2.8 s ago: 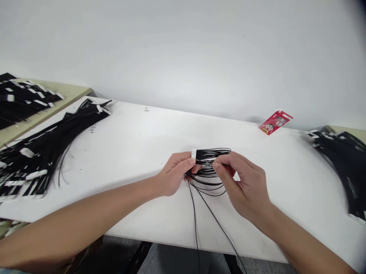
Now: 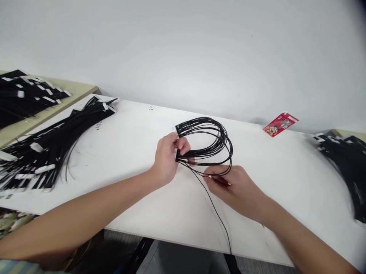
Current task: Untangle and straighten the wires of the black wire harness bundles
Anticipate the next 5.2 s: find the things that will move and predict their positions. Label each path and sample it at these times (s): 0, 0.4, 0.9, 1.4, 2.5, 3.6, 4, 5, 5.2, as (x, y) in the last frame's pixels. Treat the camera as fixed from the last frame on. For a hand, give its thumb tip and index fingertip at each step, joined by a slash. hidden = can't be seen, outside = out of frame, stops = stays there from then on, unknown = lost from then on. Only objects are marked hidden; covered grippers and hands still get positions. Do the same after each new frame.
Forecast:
black wire harness with white connectors: (207, 149) (208, 152) (210, 152) (212, 155) (213, 163) (215, 164) (213, 167) (213, 175) (213, 175)
left hand: (178, 132)/(177, 149) (180, 133)/(178, 150) (181, 134)/(179, 151) (185, 136)/(182, 156) (184, 138)/(182, 157) (192, 144)/(188, 160) (197, 148)/(191, 164) (201, 155)/(192, 168) (201, 155)/(193, 171)
right hand: (209, 180)/(211, 189) (217, 175)/(220, 181) (222, 171)/(217, 170) (229, 170)/(226, 174) (241, 187)/(233, 192) (282, 130)/(263, 135) (243, 156)/(245, 158) (225, 169)/(222, 172) (224, 168)/(221, 171)

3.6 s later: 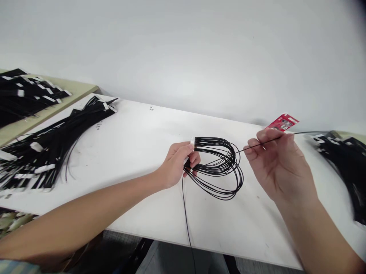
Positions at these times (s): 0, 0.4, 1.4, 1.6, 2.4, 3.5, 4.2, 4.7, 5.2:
black wire harness with white connectors: (217, 165) (215, 168) (215, 176) (215, 176) (216, 169) (201, 140) (206, 143) (207, 145) (213, 153)
left hand: (194, 144)/(190, 161) (199, 149)/(192, 164) (202, 155)/(194, 169) (203, 156)/(195, 171) (197, 147)/(191, 163) (173, 128)/(174, 141) (179, 129)/(178, 146) (180, 130)/(177, 145) (188, 137)/(182, 151)
right hand: (285, 132)/(266, 136) (245, 157)/(247, 159) (227, 170)/(224, 173) (226, 169)/(223, 172) (235, 160)/(235, 155) (232, 156)/(230, 156) (236, 144)/(232, 149) (241, 149)/(234, 145) (273, 139)/(259, 133)

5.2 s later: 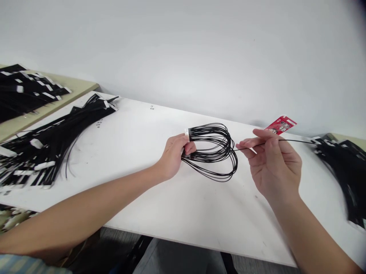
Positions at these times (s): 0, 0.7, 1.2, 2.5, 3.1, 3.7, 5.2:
black wire harness with white connectors: (213, 152) (214, 164) (213, 170) (210, 169) outside outside outside
left hand: (188, 137)/(182, 150) (197, 148)/(188, 160) (203, 153)/(190, 166) (203, 154)/(188, 165) (252, 246)/(212, 244) outside (211, 197)/(210, 172)
right hand: (271, 140)/(257, 134) (231, 163)/(232, 165) (224, 166)/(223, 170) (218, 164)/(225, 143) unknown

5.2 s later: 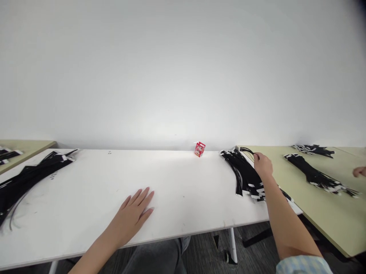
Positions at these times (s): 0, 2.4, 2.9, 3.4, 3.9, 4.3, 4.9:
black wire harness with white connectors: hidden hidden outside outside (119, 154) (129, 171) (125, 167)

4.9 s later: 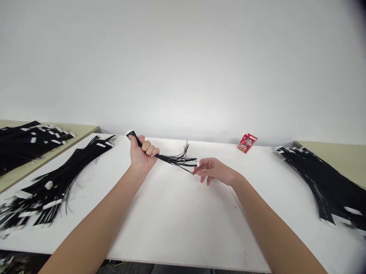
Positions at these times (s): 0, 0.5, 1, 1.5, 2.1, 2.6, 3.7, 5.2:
black wire harness with white connectors: (163, 158) (176, 152) (195, 157) (199, 161) (201, 166) (197, 172) (206, 175) (185, 194)
left hand: (130, 135)/(142, 143) (149, 133)/(159, 138) (177, 144)/(179, 148) (179, 149)/(180, 151) (186, 163)/(186, 154) (185, 179)/(190, 159) (192, 168)/(196, 165) (183, 150)/(181, 160)
right hand: (197, 173)/(199, 173) (211, 146)/(209, 148) (235, 139)/(232, 140) (235, 143)/(233, 142) (246, 137)/(242, 136) (244, 137)/(242, 136) (245, 137)/(243, 137) (191, 169)/(189, 171)

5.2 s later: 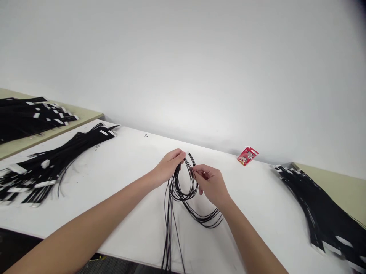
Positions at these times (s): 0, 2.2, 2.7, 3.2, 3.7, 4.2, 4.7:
black wire harness with white connectors: (183, 196) (187, 207) (188, 209) (196, 206) (194, 194) (192, 181) (187, 168)
right hand: (193, 171)/(190, 173) (176, 188)/(175, 185) (177, 187)/(175, 185) unknown

